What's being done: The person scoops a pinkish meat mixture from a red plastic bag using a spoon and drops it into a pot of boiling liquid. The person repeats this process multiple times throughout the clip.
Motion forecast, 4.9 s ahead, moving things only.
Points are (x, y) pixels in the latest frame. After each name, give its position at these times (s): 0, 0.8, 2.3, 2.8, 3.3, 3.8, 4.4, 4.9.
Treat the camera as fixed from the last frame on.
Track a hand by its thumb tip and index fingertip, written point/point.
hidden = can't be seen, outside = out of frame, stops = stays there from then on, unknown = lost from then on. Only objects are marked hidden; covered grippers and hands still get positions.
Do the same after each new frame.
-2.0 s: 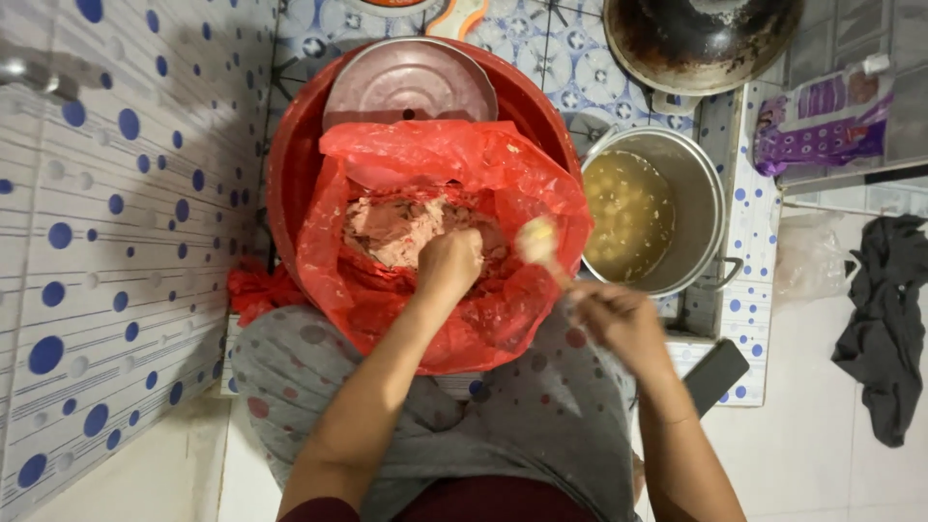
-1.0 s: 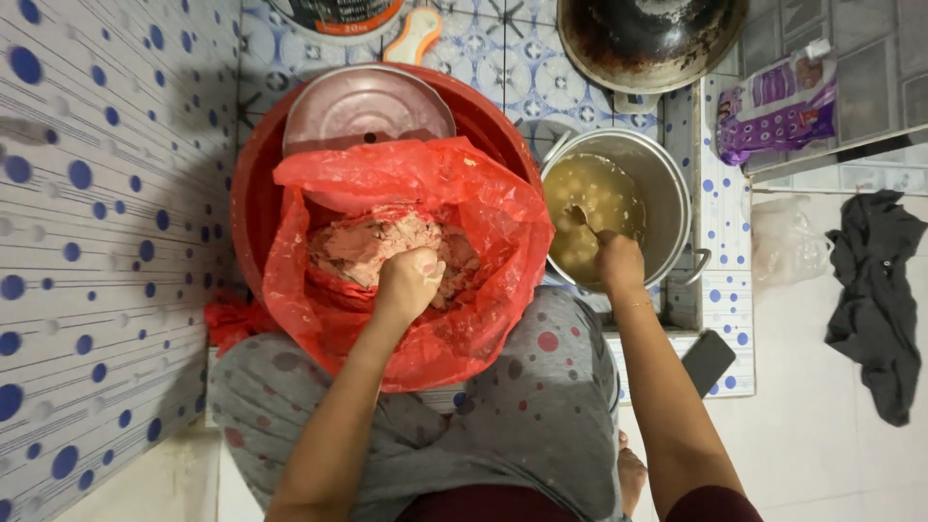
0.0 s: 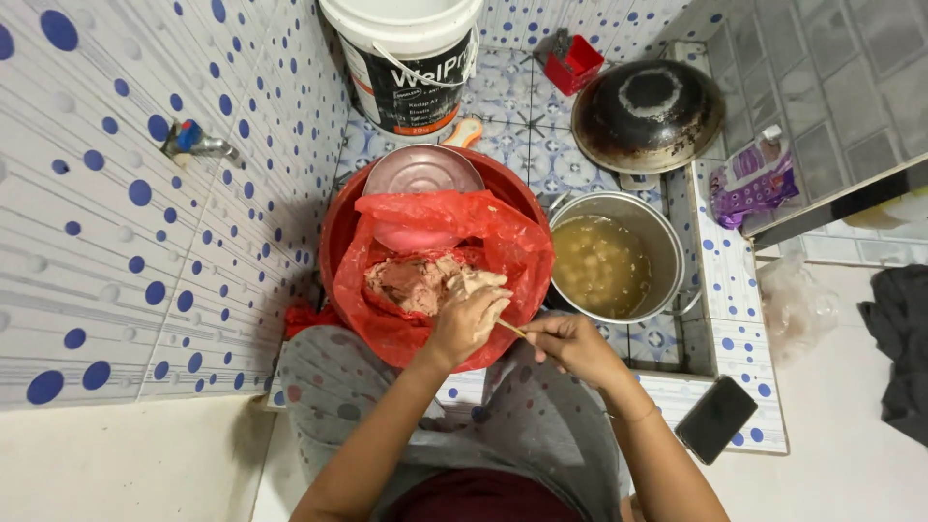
gold spoon: (508, 326) (480, 324) (529, 295) (529, 295) (529, 295) (531, 296) (539, 290) (507, 280)
pink meat mixture: (467, 287) (450, 294) (468, 292) (469, 294) (472, 295) (481, 293) (474, 297) (481, 301)
left hand: (507, 299)/(511, 294) (422, 268)/(448, 282) (499, 298)/(488, 298) (502, 285)/(495, 294) (504, 295)/(484, 305) (513, 295)/(504, 284) (488, 279)/(489, 294) (482, 284)/(491, 288)
right hand: (531, 337)/(520, 330) (505, 351)/(489, 331) (537, 321)/(534, 312) (537, 321)/(534, 313) (537, 322)/(534, 313) (538, 321)/(535, 312) (548, 318)/(546, 308) (550, 323)/(531, 296)

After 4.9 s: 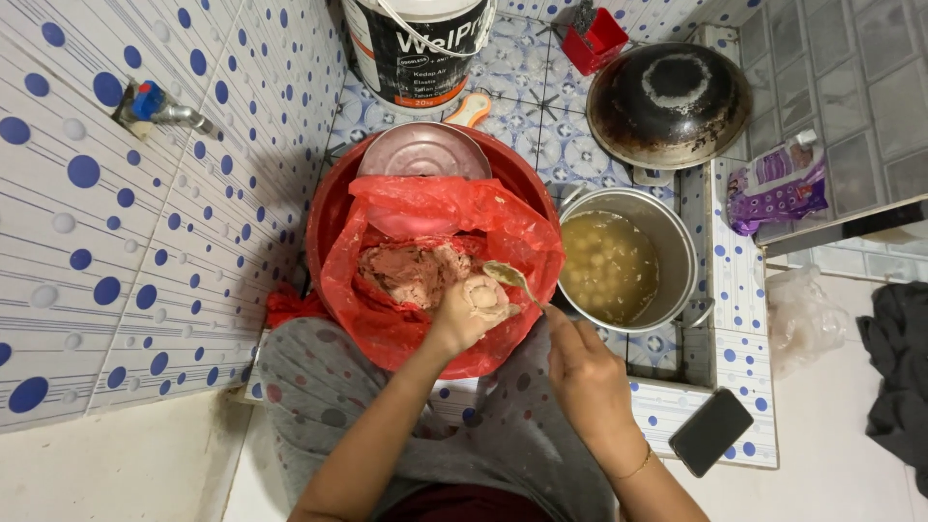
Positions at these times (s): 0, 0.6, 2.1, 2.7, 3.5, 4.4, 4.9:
gold spoon: (522, 287) (509, 304) (494, 325) (477, 343) (470, 340) (547, 322) (556, 320)
pink meat mixture: (483, 297) (471, 296) (461, 309) (447, 310) (462, 311) stops
left hand: (487, 280)/(497, 285) (494, 310)/(490, 307) (469, 277)/(454, 301) (436, 275)/(434, 288) (448, 291)/(467, 296) (496, 317)/(464, 321) (498, 314)/(489, 307)
right hand: (566, 338)/(549, 308) (532, 336)/(518, 324) (513, 353)/(505, 345) (495, 381)/(484, 365) (522, 375)/(503, 355) (560, 356)/(555, 343) (564, 348)/(560, 337)

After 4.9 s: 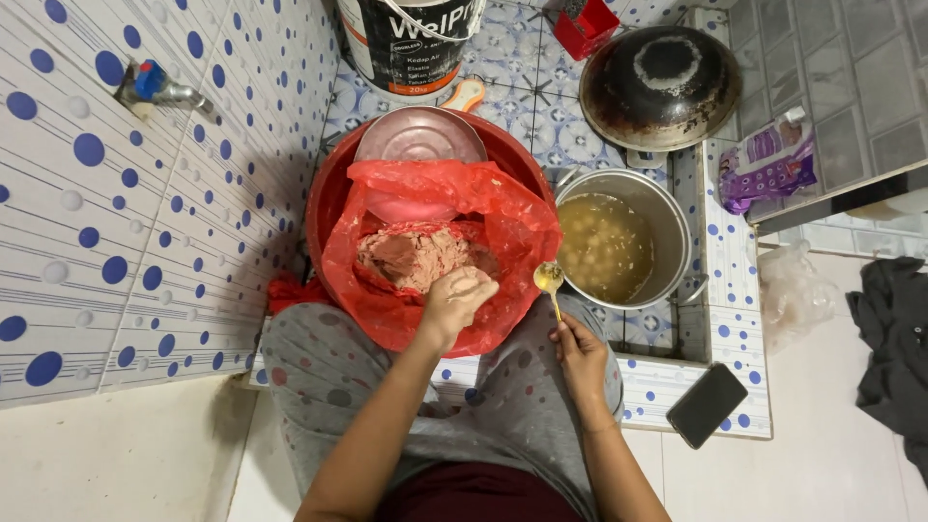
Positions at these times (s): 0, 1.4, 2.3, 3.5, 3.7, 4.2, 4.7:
gold spoon: (554, 296) (552, 295) (544, 288) (512, 286) (507, 283) (499, 300) (612, 258)
pink meat mixture: (465, 286) (470, 285) (466, 287) (474, 292) (467, 291) (426, 259) (426, 259)
pink meatball: hidden hidden hidden (476, 292) (470, 289) (479, 294) (598, 247)
left hand: (498, 288)/(488, 282) (484, 276)/(482, 286) (495, 282)/(488, 289) (507, 304)/(496, 288) (503, 300)/(496, 296) (481, 303)/(479, 299) (473, 298)/(468, 299)
right hand: (563, 324)/(559, 313) (564, 324)/(559, 313) (557, 320)/(553, 308) (560, 332)/(538, 304) (558, 331)/(531, 300) (523, 328)/(512, 317) (626, 279)/(618, 273)

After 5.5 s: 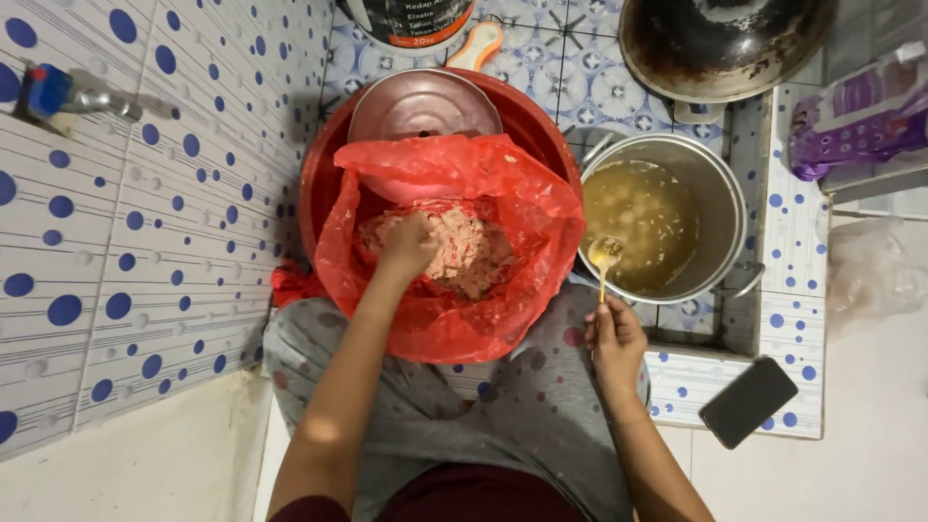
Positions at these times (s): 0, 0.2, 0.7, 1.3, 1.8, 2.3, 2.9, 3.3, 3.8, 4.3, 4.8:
pink meat mixture: (439, 246) (443, 247) (447, 248) (449, 245) (451, 248) (449, 251) (456, 248) (460, 251) (415, 268) (432, 238) (460, 255)
left hand: (438, 243)/(432, 230) (425, 249)/(427, 227) (398, 244)/(409, 219) (413, 245)/(412, 232) (438, 250)/(424, 229) (428, 244)/(420, 227) (441, 250)/(436, 225) (456, 271)/(454, 226) (400, 257)/(414, 288) (438, 218)/(437, 182) (456, 225)/(456, 234)

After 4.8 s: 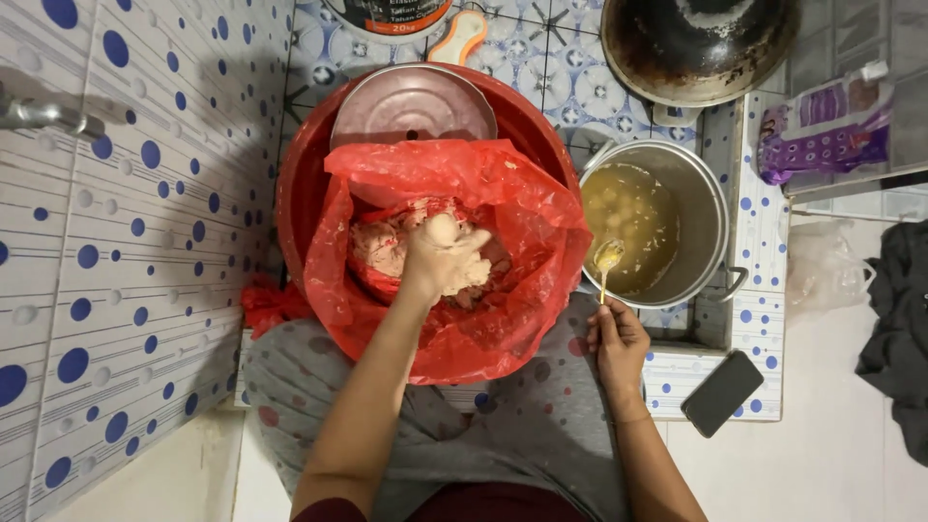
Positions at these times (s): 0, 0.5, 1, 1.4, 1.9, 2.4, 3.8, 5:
gold spoon: (605, 271) (520, 277) (450, 344) (534, 269) (564, 234) (557, 258) (543, 248) (521, 271)
pink meat mixture: (450, 255) (434, 249) (427, 251) (439, 252) (459, 245) (468, 246) (475, 246) (415, 237)
left hand: (445, 223)/(446, 233) (463, 236)/(461, 224) (470, 237)/(453, 242) (473, 246)/(471, 240) (488, 253)/(473, 241) (492, 253)/(487, 240) (503, 241)/(497, 238) (497, 248)/(486, 244)
right hand: (606, 308)/(600, 297) (584, 362)/(566, 300) (596, 384)/(573, 359) (677, 420)/(613, 306) (596, 279)/(589, 264) (584, 301)/(573, 288) (563, 292)/(556, 275) (555, 300)/(544, 290)

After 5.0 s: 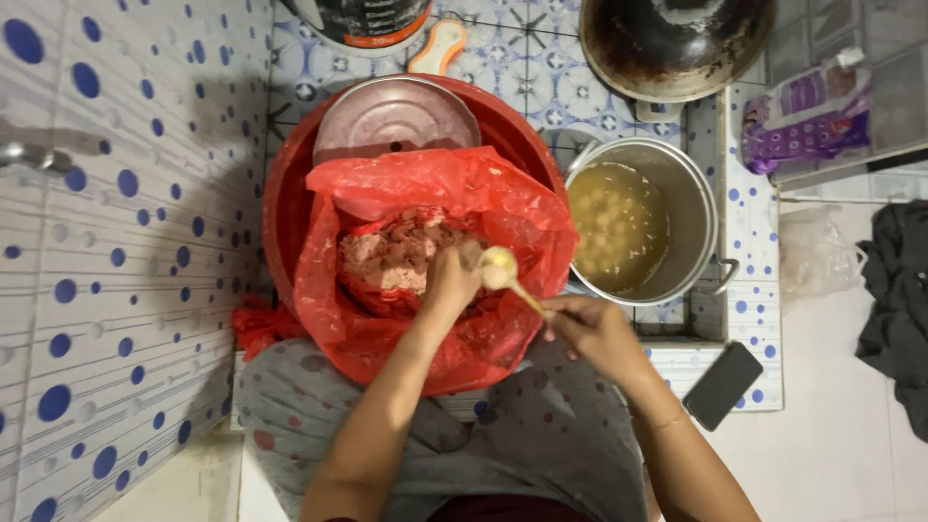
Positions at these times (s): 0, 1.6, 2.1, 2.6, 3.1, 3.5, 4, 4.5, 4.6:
gold spoon: (515, 287) (613, 262) (616, 266) (613, 262) (620, 258) (626, 261) stops
pink meat mixture: (403, 258) (403, 258) (402, 253) (401, 247) (418, 253) (446, 257) (462, 258) stops
right hand: (551, 315)/(539, 305) (612, 293)/(606, 285) (614, 298)/(607, 286) (609, 291)/(608, 284) (614, 290)/(615, 283) (623, 295)/(620, 286) stops

